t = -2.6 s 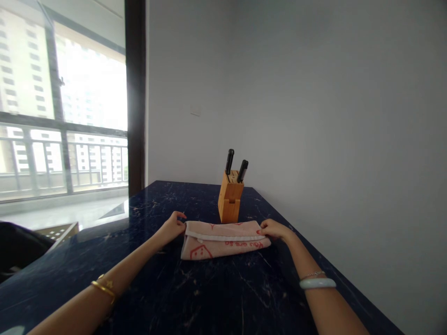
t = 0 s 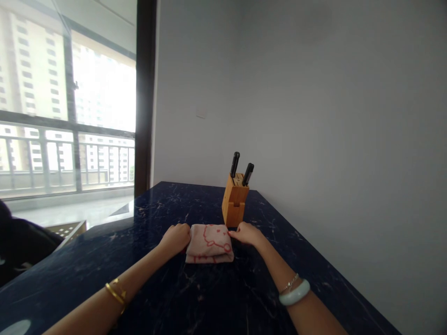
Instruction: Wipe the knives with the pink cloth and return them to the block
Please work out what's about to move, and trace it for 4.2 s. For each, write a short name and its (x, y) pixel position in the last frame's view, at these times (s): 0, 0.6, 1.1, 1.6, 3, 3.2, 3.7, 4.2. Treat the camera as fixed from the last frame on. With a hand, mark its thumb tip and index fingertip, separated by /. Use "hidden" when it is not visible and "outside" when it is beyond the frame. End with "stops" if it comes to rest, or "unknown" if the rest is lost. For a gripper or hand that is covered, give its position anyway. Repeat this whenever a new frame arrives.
pink cloth with red pattern: (210, 243) (233, 239) (250, 237) (255, 237) (255, 237) (253, 237) (256, 239) (249, 241)
wooden knife block with knives: (235, 202) (235, 202) (235, 202) (236, 197) (245, 201) stops
right hand: (228, 232)/(235, 237) (249, 234)/(253, 239) (257, 219)/(259, 218) (227, 203)/(251, 192) (262, 224)/(269, 232) (264, 232)/(272, 242) (268, 236)/(272, 240) (239, 208)/(258, 199)

